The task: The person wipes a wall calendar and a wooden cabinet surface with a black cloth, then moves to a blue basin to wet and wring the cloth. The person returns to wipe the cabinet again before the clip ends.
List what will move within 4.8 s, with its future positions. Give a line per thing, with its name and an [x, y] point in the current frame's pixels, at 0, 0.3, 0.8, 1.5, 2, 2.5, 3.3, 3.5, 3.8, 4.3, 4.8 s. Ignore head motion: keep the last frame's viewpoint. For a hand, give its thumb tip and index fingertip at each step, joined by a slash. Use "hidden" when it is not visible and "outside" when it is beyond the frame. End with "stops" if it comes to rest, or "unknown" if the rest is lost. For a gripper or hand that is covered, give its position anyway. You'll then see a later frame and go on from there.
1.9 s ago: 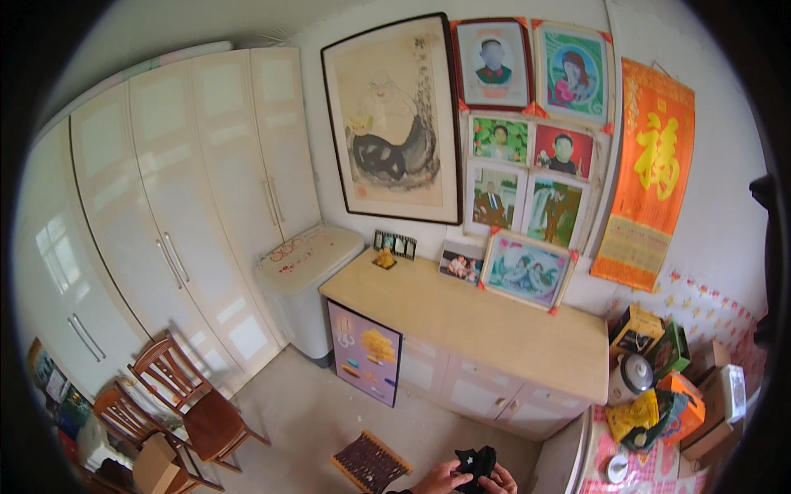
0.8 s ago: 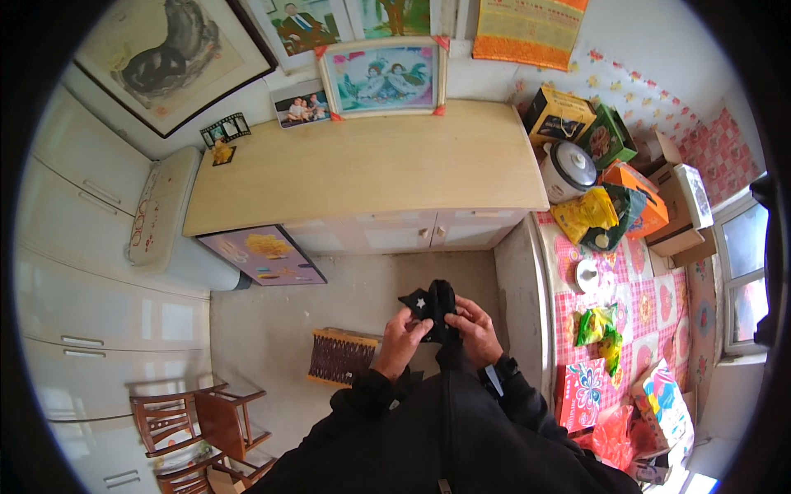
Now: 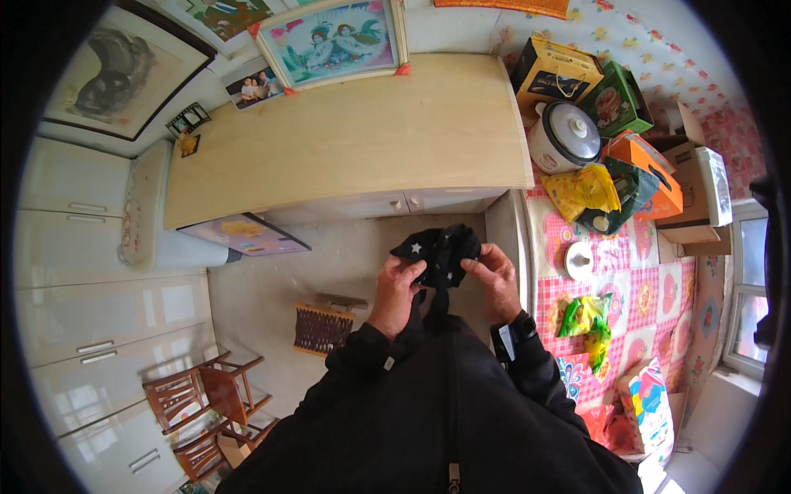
black cloth with white stars: [439, 253] [447, 208] [424, 142] [459, 112] [498, 85] [494, 66] [455, 90] [429, 87] [469, 64] [432, 127] [473, 93]
left hand: [423, 264]/[422, 254] [425, 218]/[428, 207] [404, 149]/[404, 142] [457, 130]/[460, 115] [415, 147]/[418, 145] [399, 141]/[402, 145] [403, 140]/[405, 144] [401, 141]/[404, 144] [400, 142]/[402, 147] [389, 143]/[391, 148] [389, 140]/[392, 147]
right hand: [466, 262]/[470, 256] [479, 220]/[482, 213] [461, 147]/[461, 142] [464, 119]/[463, 114] [491, 95]/[496, 85] [500, 81]/[496, 67] [466, 101]/[456, 88] [442, 96]/[429, 83] [478, 72]/[471, 61] [435, 138]/[430, 128] [471, 108]/[471, 93]

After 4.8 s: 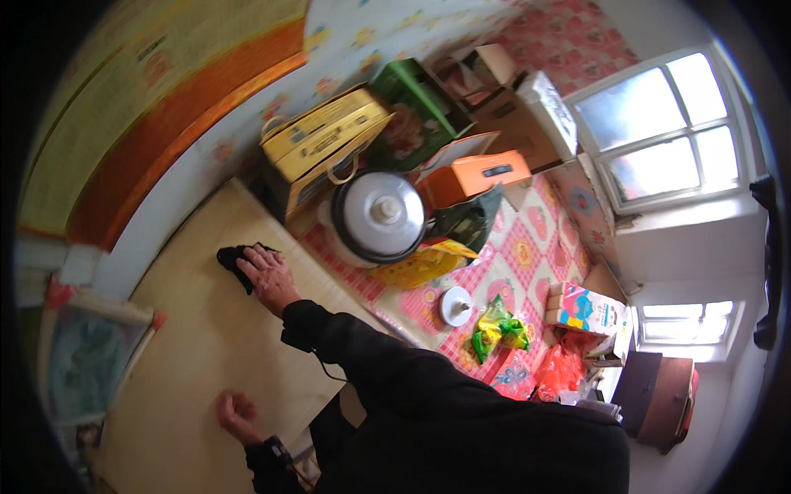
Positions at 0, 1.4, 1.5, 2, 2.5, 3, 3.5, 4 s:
black cloth with white stars: [240, 262] [241, 220] [248, 232] [274, 271] [287, 302] [275, 166] [272, 165] [282, 173]
left hand: [224, 395]/[233, 397] [229, 391]/[235, 390] [229, 391]/[236, 390] [239, 372]/[236, 358] [271, 297]/[274, 282] [267, 173]/[260, 162] [264, 172]/[257, 162] [284, 189]/[271, 176]
right hand: [253, 283]/[238, 265] [265, 234]/[245, 215] [271, 246]/[250, 228] [274, 278]/[271, 259] [298, 303]/[295, 272] [304, 140]/[305, 109] stops

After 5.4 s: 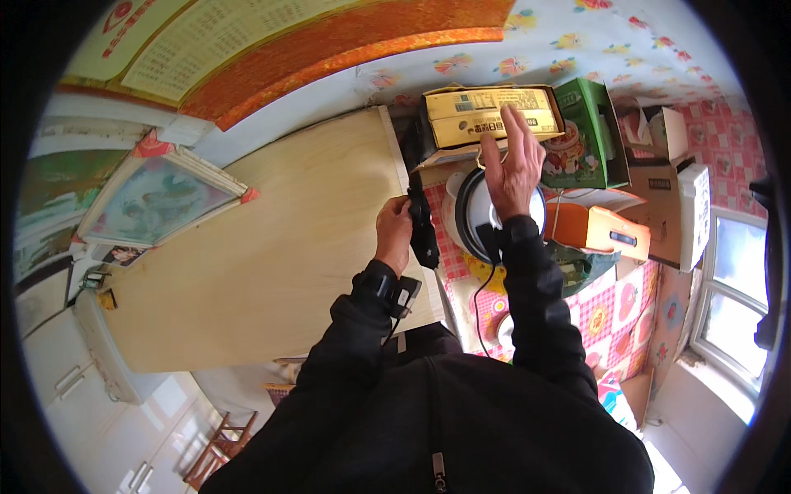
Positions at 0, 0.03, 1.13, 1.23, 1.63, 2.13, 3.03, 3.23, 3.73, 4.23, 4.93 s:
black cloth with white stars: [421, 225] [421, 224] [408, 168] [410, 165] [497, 151] [489, 148] [450, 158] [479, 153] [482, 152] [495, 160] [531, 152]
left hand: [407, 200]/[413, 200] [406, 201]/[412, 201] [443, 137]/[421, 85] [443, 136]/[420, 83] [442, 138]/[418, 85] [439, 137]/[418, 84] [440, 137]/[417, 86] stops
right hand: [486, 140]/[506, 111] [480, 156]/[498, 128] [409, 173]/[415, 171] [417, 168]/[420, 168] [504, 147]/[501, 154] [496, 145]/[496, 148] [466, 154]/[470, 146] [487, 149]/[491, 141] [490, 150]/[494, 152] [503, 156]/[498, 157] [539, 155]/[535, 157]

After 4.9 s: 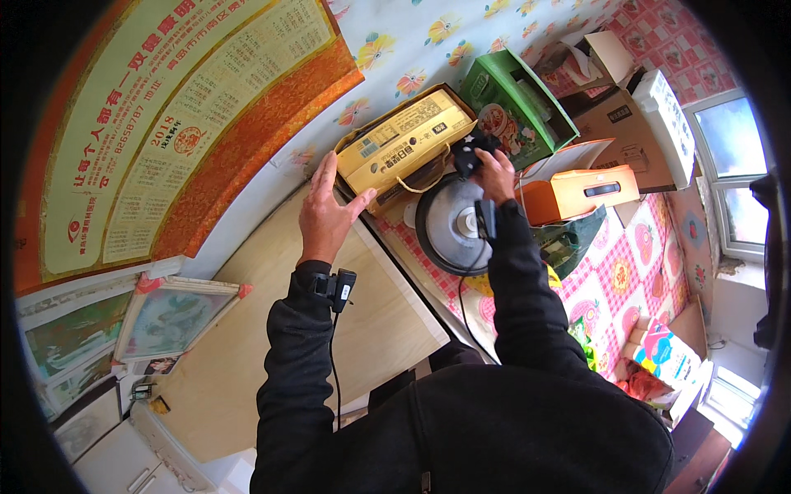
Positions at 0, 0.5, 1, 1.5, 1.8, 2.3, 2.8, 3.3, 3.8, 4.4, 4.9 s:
black cloth with white stars: [471, 152] [482, 143] [470, 157] [462, 152] [437, 192] [436, 247] [431, 263] [424, 277] [386, 295] [227, 285] [271, 364]
left hand: [370, 192]/[331, 152] [370, 193]/[332, 155] [373, 194]/[333, 154] [313, 173]/[300, 164] [234, 187]/[253, 179] [246, 183]/[264, 176] [223, 204]/[235, 194] [219, 206]/[232, 198] [236, 243]/[249, 230] [303, 381]/[314, 372] [260, 378]/[269, 357]
right hand: [479, 152]/[478, 155] [489, 136]/[485, 133] [473, 149]/[473, 151] [471, 142]/[470, 140] [444, 180]/[442, 177] [437, 226]/[435, 221] [435, 254]/[434, 245] [426, 268]/[428, 260] [380, 283]/[379, 268] [212, 284]/[212, 259] [260, 361]/[264, 350]

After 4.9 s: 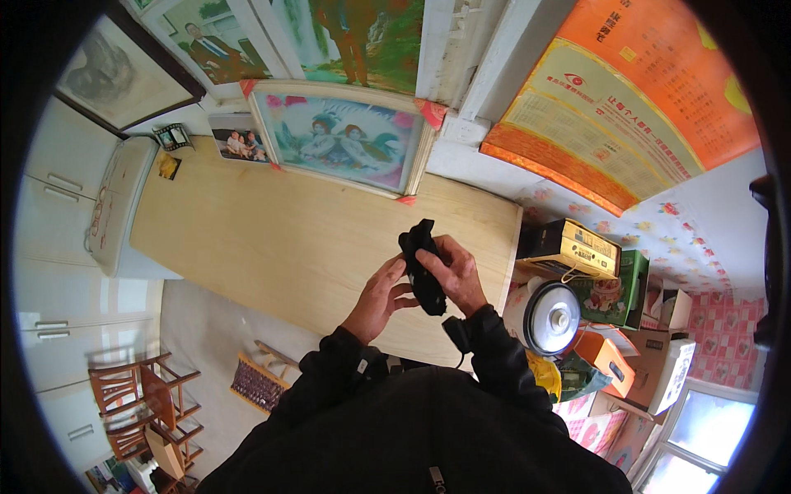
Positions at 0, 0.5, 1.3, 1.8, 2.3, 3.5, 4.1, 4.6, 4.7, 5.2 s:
black cloth with white stars: [423, 266] [453, 276] [436, 280] [433, 251] [427, 202] [423, 182] [423, 187] [428, 193] [449, 194] [449, 213]
left hand: [399, 264]/[413, 259] [439, 285]/[435, 255] [426, 295]/[423, 284] [399, 282]/[399, 272] [364, 289]/[370, 291] [356, 302]/[361, 302] [376, 303]/[380, 304] stops
right hand: [425, 255]/[428, 252] [461, 278]/[471, 258] [447, 280]/[447, 271] [448, 249]/[445, 242] [428, 190]/[436, 180] [428, 176]/[434, 165] [433, 180]/[442, 168] [440, 185]/[448, 178] [463, 191]/[472, 188] [468, 211]/[473, 207]

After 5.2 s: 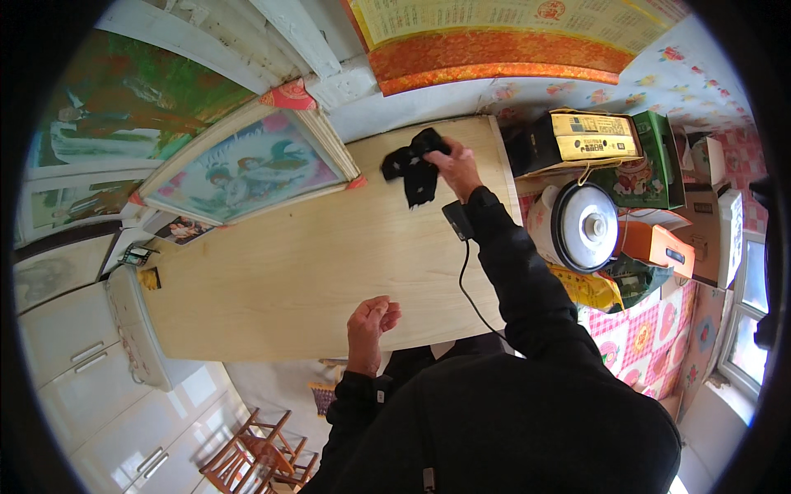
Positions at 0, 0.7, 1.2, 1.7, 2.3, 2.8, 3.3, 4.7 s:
black cloth with white stars: [415, 164] [478, 145] [425, 148] [462, 145] [440, 143] [369, 163] [496, 193] [521, 305]
left hand: [381, 303]/[387, 300] [385, 308]/[392, 305] [385, 313]/[390, 311] [384, 308]/[391, 306] [381, 310]/[388, 308] [380, 315]/[386, 311] [399, 304]/[406, 302] [471, 317]/[472, 317]
right hand: [433, 152]/[438, 142] [495, 139]/[508, 129] [434, 144]/[434, 131] [469, 146]/[472, 140] [445, 139]/[449, 133] [374, 158]/[370, 152] [500, 196]/[505, 179] [529, 313]/[532, 295]

